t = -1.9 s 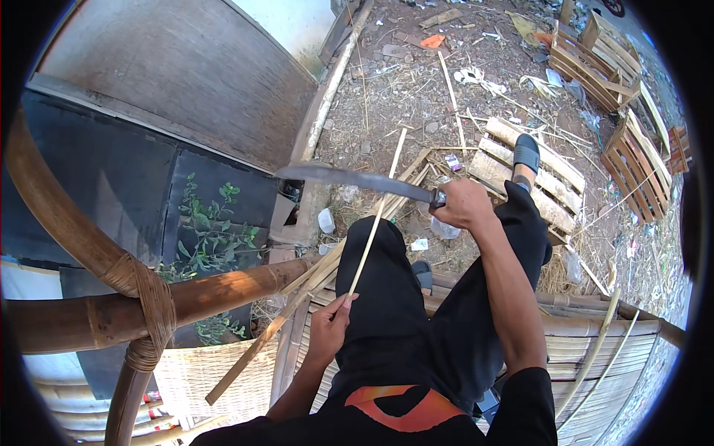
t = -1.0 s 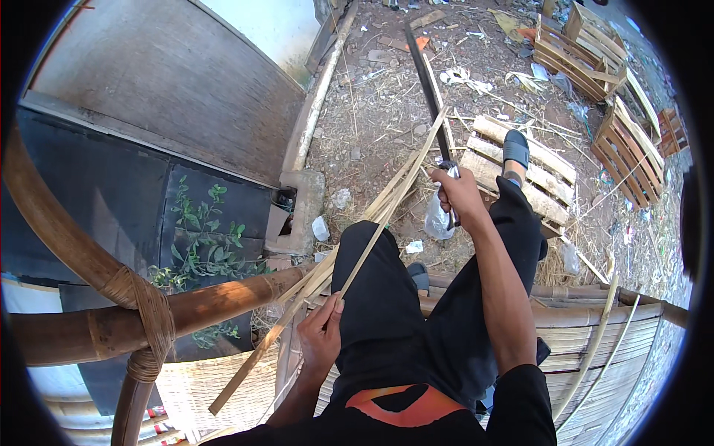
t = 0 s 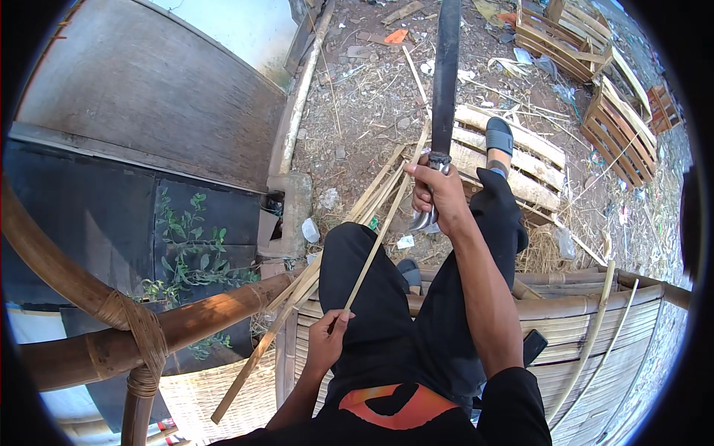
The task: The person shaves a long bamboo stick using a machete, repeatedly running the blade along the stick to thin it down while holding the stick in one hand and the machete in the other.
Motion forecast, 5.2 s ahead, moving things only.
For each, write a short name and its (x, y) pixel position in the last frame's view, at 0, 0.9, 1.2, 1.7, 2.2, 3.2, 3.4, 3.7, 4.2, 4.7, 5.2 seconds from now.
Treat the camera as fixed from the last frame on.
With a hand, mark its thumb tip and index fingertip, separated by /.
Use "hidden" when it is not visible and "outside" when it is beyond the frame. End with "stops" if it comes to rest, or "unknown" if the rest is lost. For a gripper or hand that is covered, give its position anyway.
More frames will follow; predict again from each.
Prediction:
machete: (443, 106) (306, 211) (319, 251) (321, 261) (356, 180) (313, 261) (324, 258) (326, 251) (384, 136) (316, 256) (334, 200)
long thin bamboo stick: (379, 237) (356, 236) (354, 240) (350, 248) (346, 255) (349, 240) (351, 252) (347, 254) (332, 280) (348, 263) (341, 275)
left hand: (347, 314)/(351, 314) (353, 247)/(359, 266) (353, 256)/(359, 245) (354, 263)/(360, 247) (343, 275)/(354, 258) (352, 261)/(358, 263) (351, 262)/(356, 269) (348, 257)/(351, 255) (336, 287)/(336, 274) (351, 271)/(353, 264) (344, 281)/(342, 269)
right hand: (410, 167)/(422, 173) (391, 240)/(393, 224) (395, 252)/(400, 233) (396, 247)/(403, 231) (415, 214)/(423, 206) (395, 255)/(398, 239) (403, 250)/(407, 234) (404, 240)/(409, 226) (426, 189)/(440, 186) (397, 254)/(402, 239) (411, 227)/(418, 214)

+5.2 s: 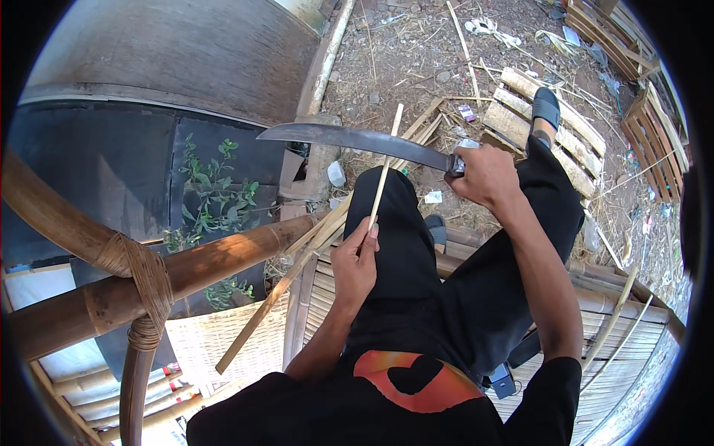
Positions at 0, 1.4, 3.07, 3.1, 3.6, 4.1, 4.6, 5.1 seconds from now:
machete: (370, 140) (357, 177) (348, 194) (345, 198) (341, 229) (353, 114) (346, 178) (346, 176)
long thin bamboo stick: (371, 223) (365, 224) (373, 241) (375, 240) (379, 243) (379, 249) (383, 246) (385, 247)
left hand: (375, 231)/(373, 217) (365, 230)/(373, 248) (368, 244)/(369, 274) (369, 245)/(370, 275) (372, 251)/(372, 283) (372, 251)/(373, 282) (375, 253)/(375, 287) (374, 258)/(375, 291)
right hand: (452, 181)/(461, 168) (422, 193)/(455, 179) (414, 209)/(443, 186) (412, 215)/(440, 192) (409, 231)/(433, 204) (433, 173)/(452, 173) (425, 199)/(454, 183) (424, 200)/(448, 183)

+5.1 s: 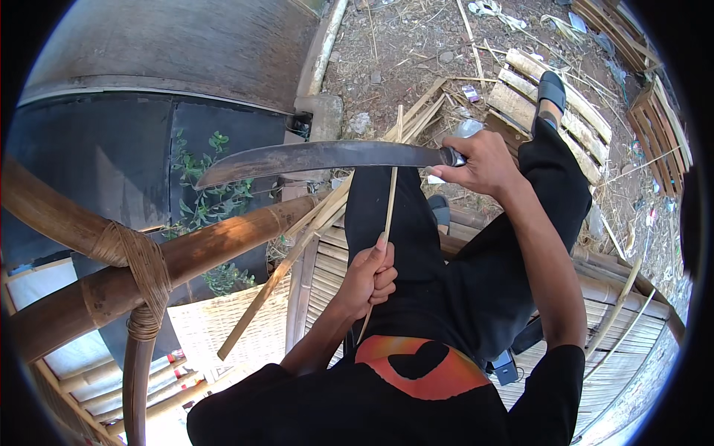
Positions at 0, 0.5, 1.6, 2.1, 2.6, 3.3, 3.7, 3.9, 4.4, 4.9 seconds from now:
machete: (346, 154) (341, 143) (332, 213) (383, 91) (353, 175) (402, 94) (401, 101) (432, 59) (457, 68) (490, 59)
long thin bamboo stick: (387, 226) (383, 225) (379, 198) (369, 215) (371, 209) (377, 216) (368, 193) (364, 201) (405, 209) (415, 205)
left hand: (376, 238)/(377, 272) (374, 238)/(376, 273) (377, 204)/(387, 204) (371, 217)/(382, 217) (370, 213)/(379, 227) (378, 221)/(386, 227) (367, 204)/(379, 203) (364, 207)/(376, 207) (401, 207)/(412, 223) (386, 255)/(389, 267)
right hand: (427, 178)/(453, 161) (426, 171)/(454, 158) (400, 217)/(426, 193) (437, 137)/(466, 137) (417, 183)/(446, 167) (439, 135)/(472, 137) (441, 135)/(470, 148) (451, 121)/(468, 144) (428, 124)/(442, 130) (459, 98)/(473, 112)

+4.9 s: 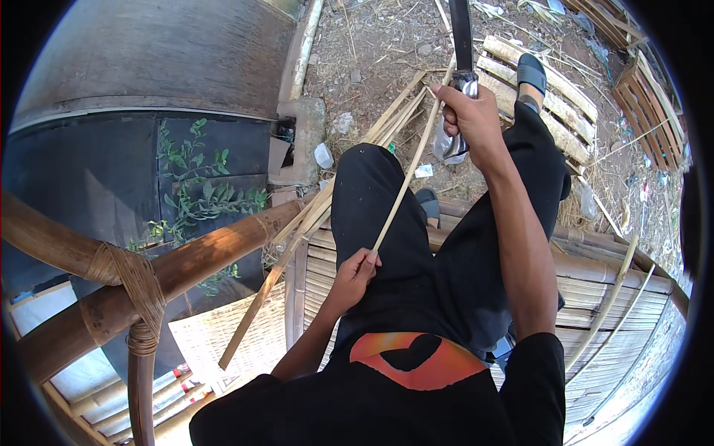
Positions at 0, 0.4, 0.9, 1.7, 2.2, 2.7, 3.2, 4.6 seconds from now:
machete: (463, 47) (429, 42) (329, 209) (343, 110) (348, 100) (376, 78) (372, 84) (366, 87)
long thin bamboo stick: (398, 201) (376, 190) (363, 157) (367, 180) (365, 181) (376, 194) (366, 189) (371, 193)
left hand: (374, 253)/(379, 264) (356, 245)/(362, 252) (354, 212)/(362, 224) (358, 229)/(367, 250) (358, 235)/(365, 246) (365, 243)/(370, 252) (360, 244)/(367, 252) (361, 242)/(363, 226)
right hand: (434, 88)/(449, 102) (431, 119)/(442, 117) (414, 194)/(417, 176) (429, 155)/(436, 142) (433, 152)/(439, 139) (442, 135)/(448, 127) (447, 137)/(453, 131) (438, 141)/(439, 132)

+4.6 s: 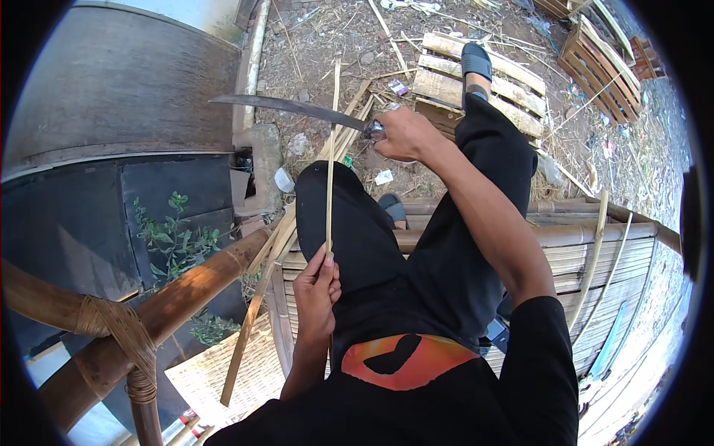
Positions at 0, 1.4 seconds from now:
machete: (307, 109) (347, 80)
long thin bamboo stick: (329, 210) (362, 194)
left hand: (329, 259)/(328, 242) (222, 143)/(212, 139)
right hand: (384, 147)/(383, 138) (369, 138)/(376, 139)

